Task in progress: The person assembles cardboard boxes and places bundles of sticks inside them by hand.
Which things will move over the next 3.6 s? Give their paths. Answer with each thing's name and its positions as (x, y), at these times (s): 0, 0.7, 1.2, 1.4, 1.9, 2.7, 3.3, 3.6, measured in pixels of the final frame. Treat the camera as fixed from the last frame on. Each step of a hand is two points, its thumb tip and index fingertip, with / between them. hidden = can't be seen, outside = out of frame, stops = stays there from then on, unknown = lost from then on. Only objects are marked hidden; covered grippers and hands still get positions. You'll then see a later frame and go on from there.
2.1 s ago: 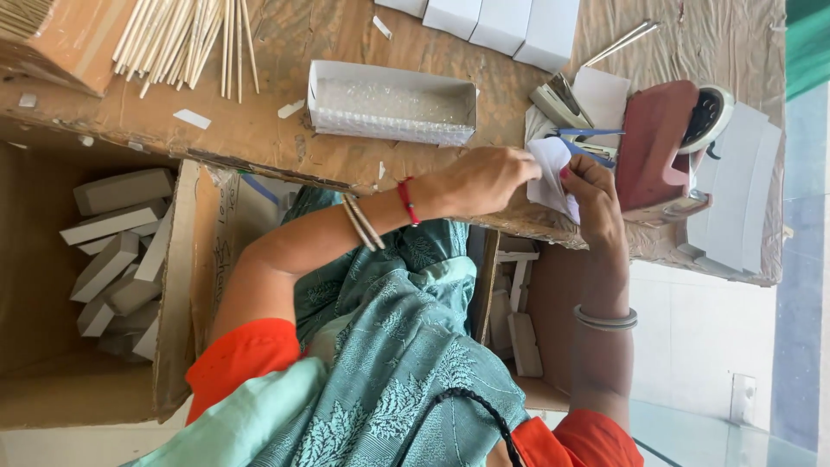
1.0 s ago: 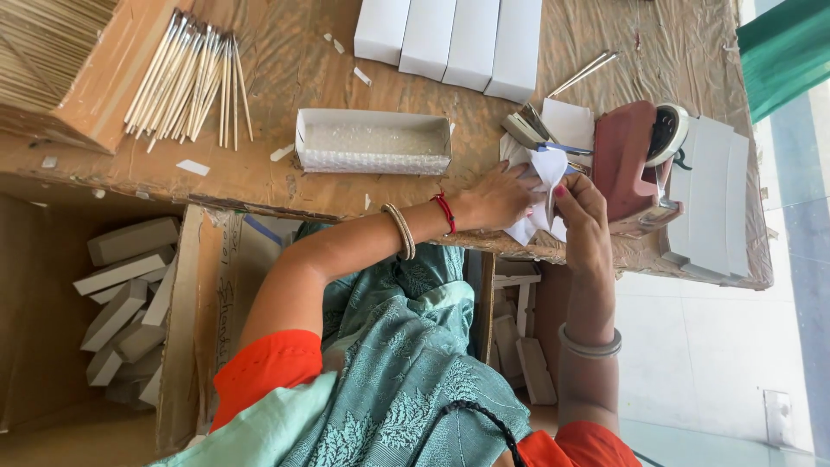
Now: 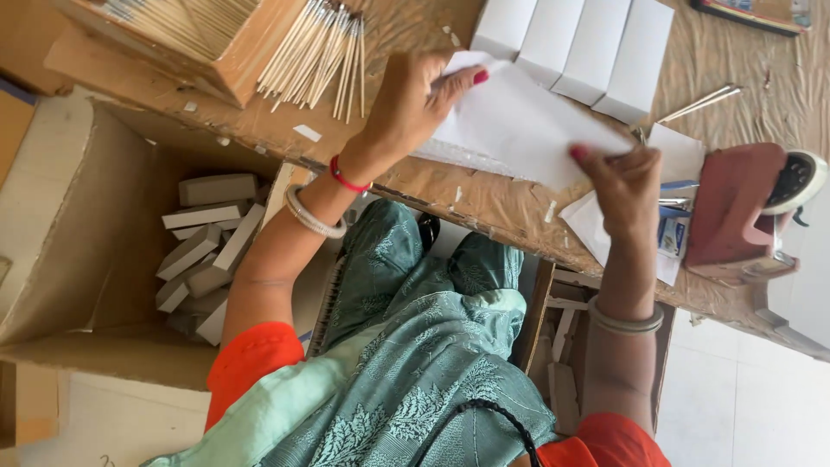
white paper sheet: (525, 123) (514, 125) (529, 131) (524, 132) (513, 132) (499, 137) (472, 130) (472, 130)
small blue staple box: (672, 235) (672, 235) (672, 235) (672, 235) (672, 235) (576, 136) (498, 143) (498, 143)
left hand: (473, 74)/(477, 69) (488, 101)/(489, 104) (486, 138)/(502, 122) (482, 145)/(499, 125) (482, 154)/(492, 128) (483, 149)/(479, 137) (359, 49)/(324, 62) (398, 73)/(324, 36)
right hand: (585, 152)/(584, 160) (542, 134)/(555, 133) (613, 137)/(622, 132) (677, 160)/(689, 154) (644, 157)/(667, 139) (588, 147)/(611, 128) (544, 213)/(551, 201) (541, 204)/(545, 196)

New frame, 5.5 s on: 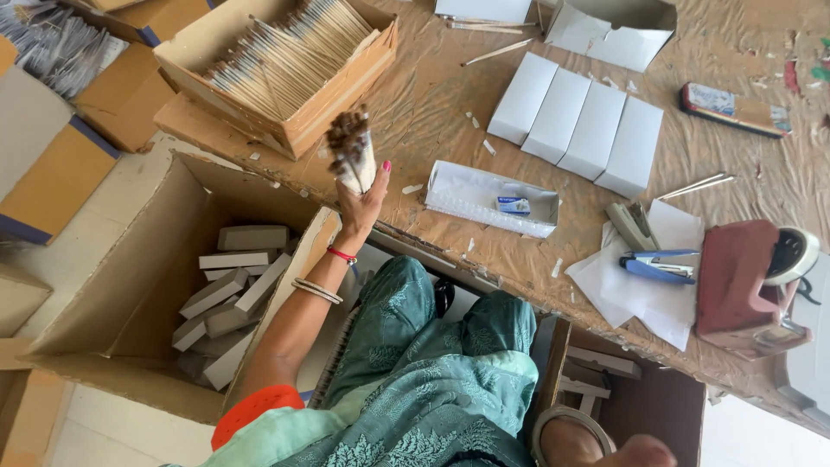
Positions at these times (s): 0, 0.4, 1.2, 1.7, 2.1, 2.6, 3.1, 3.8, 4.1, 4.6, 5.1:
bundle of wooden brush sticks: (353, 156) (490, 337) (477, 359) (495, 343) (498, 339) (496, 340) (492, 338) (491, 340) (484, 335) stops
left hand: (391, 174)/(385, 177) (479, 409)/(479, 398) (445, 320)/(478, 321) (468, 333)/(472, 327) (470, 315)/(471, 313) (470, 314)/(473, 315) (465, 309)/(467, 314) (456, 306)/(461, 312) (469, 320)/(473, 324) (466, 312)/(467, 313) (456, 305)/(464, 309)

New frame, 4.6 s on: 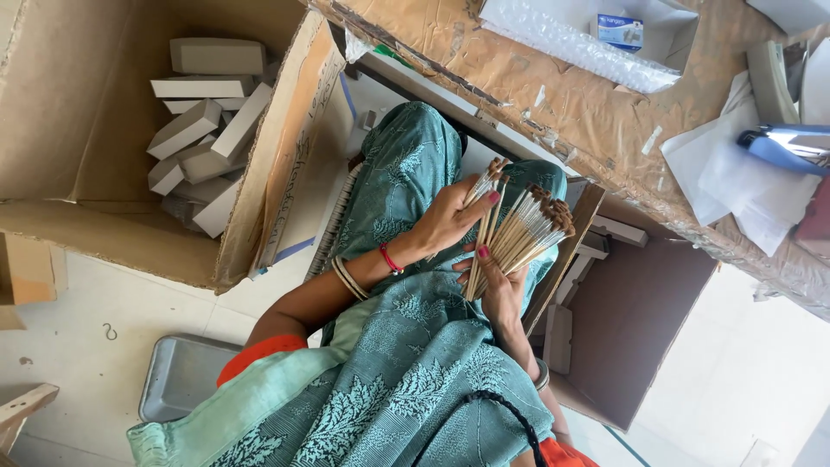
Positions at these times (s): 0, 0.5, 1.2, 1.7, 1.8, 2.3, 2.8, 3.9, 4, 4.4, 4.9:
bundle of wooden brush sticks: (508, 228) (503, 230) (499, 224) (500, 222) (499, 222) (496, 222) (493, 222) (487, 218) (488, 217) (485, 221) (481, 219)
left hand: (493, 198)/(493, 199) (483, 189)/(491, 194) (498, 206)/(481, 217) (504, 215)/(498, 214) (502, 210)/(489, 217) (499, 208)/(493, 200) (501, 208)/(494, 200) (493, 213)/(488, 209) (488, 208)/(484, 200) (492, 215)/(490, 206) (493, 215)/(487, 209)
right hand: (485, 247)/(480, 237) (484, 251)/(478, 245) (481, 250)/(471, 246) (484, 249)/(472, 246) (485, 247)/(474, 241) (484, 252)/(479, 241) (486, 250)/(476, 245) (488, 252)/(471, 251) stops

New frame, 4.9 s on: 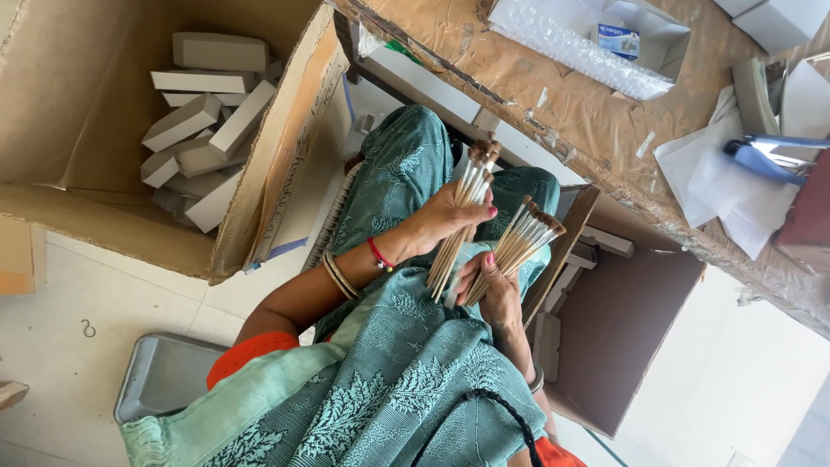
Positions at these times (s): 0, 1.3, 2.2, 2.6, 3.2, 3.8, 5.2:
bundle of wooden brush sticks: (482, 223) (473, 221) (486, 228) (479, 224) (482, 220) (444, 226) (412, 210)
left hand: (496, 219)/(490, 213) (501, 222)/(504, 201) (515, 237)/(516, 215) (507, 226)/(509, 202) (507, 241)/(519, 211) (468, 211)/(463, 212) (436, 195)/(433, 190)
right hand: (494, 258)/(474, 257) (498, 268)/(463, 286) (497, 263)/(468, 282) (505, 264)/(470, 290) (492, 260)/(466, 284) outside (515, 156)/(520, 142)

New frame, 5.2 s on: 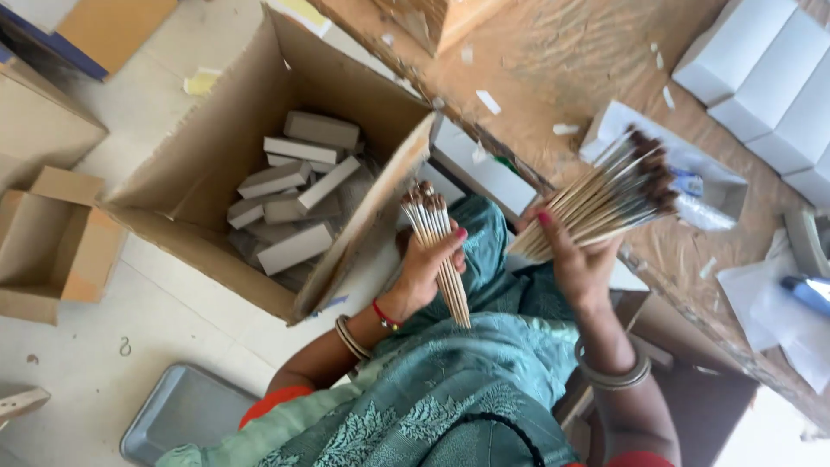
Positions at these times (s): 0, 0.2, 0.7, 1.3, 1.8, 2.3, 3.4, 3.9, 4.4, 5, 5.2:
small blue staple box: (687, 183) (687, 183) (687, 183) (687, 183) (687, 183) (687, 183) (658, 106) outside (798, 239) hidden hidden
bundle of wooden brush sticks: (437, 246) (447, 242) (459, 236) (468, 239) (443, 230) (459, 10) (754, 78) (623, 105) stops
bundle of wooden brush sticks: (599, 197) (532, 266) (529, 272) (518, 268) (559, 238) outside outside outside outside outside outside
left hand: (462, 234)/(458, 229) (471, 235)/(466, 226) (492, 238)/(482, 237) (497, 249)/(493, 239) (475, 224)/(471, 216) (461, 10)/(452, 0) (620, 98)/(638, 81) (604, 20)/outside outside/(428, 2) outside outside
right hand: (543, 206)/(548, 194) (501, 281)/(498, 267) (496, 282)/(491, 275) (486, 281)/(483, 266) (519, 249)/(516, 241) outside (694, 76)/(703, 74) (673, 85)/(681, 57) (761, 241)/(779, 225) (688, 262)/(696, 257) (710, 250)/(717, 243)

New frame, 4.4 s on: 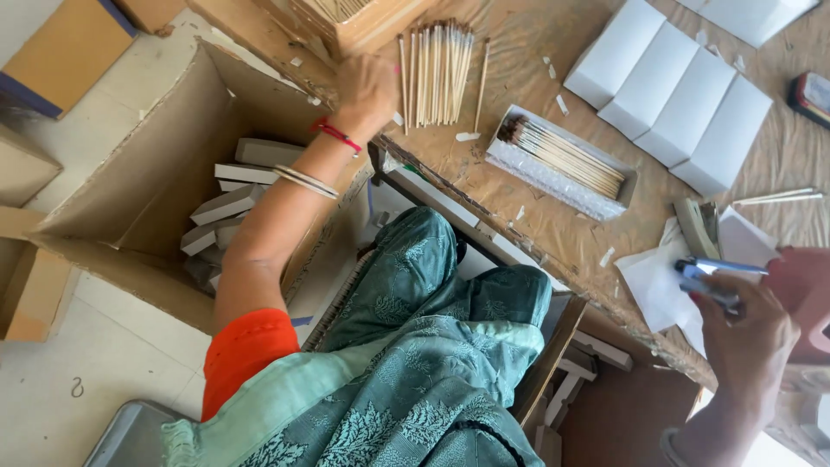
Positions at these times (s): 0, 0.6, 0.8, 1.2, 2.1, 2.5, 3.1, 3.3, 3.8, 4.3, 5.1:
small blue staple box: (716, 293) hidden hidden hidden hidden (705, 340) stops
bundle of wooden brush sticks: (437, 71) (458, 69) (479, 21) (352, 79) (346, 68) (363, 127) (468, 307) (491, 321) (523, 339) (486, 403) (505, 351)
bundle of wooden brush sticks: hidden hidden hidden hidden outside (525, 181) (496, 341) (501, 343) (523, 334) (484, 390) (510, 349)
left hand: (406, 53)/(388, 79) (475, 65)/(469, 64) (491, 57)/(487, 36) (428, 111)/(426, 108) (425, 112)/(425, 113) (417, 145)/(417, 155) (473, 337)/(467, 327) (481, 337)/(481, 328) (502, 370)/(493, 323) (528, 397)/(535, 373) (482, 317)/(488, 305)
right hand: (693, 293)/(706, 278) (627, 315)/(633, 310) (640, 304)/(645, 297) outside outside (470, 202)/(473, 191) (461, 352)/(466, 332) (467, 352)/(474, 333) (493, 338)/(488, 326) (443, 408)/(444, 375) (463, 365)/(468, 345)

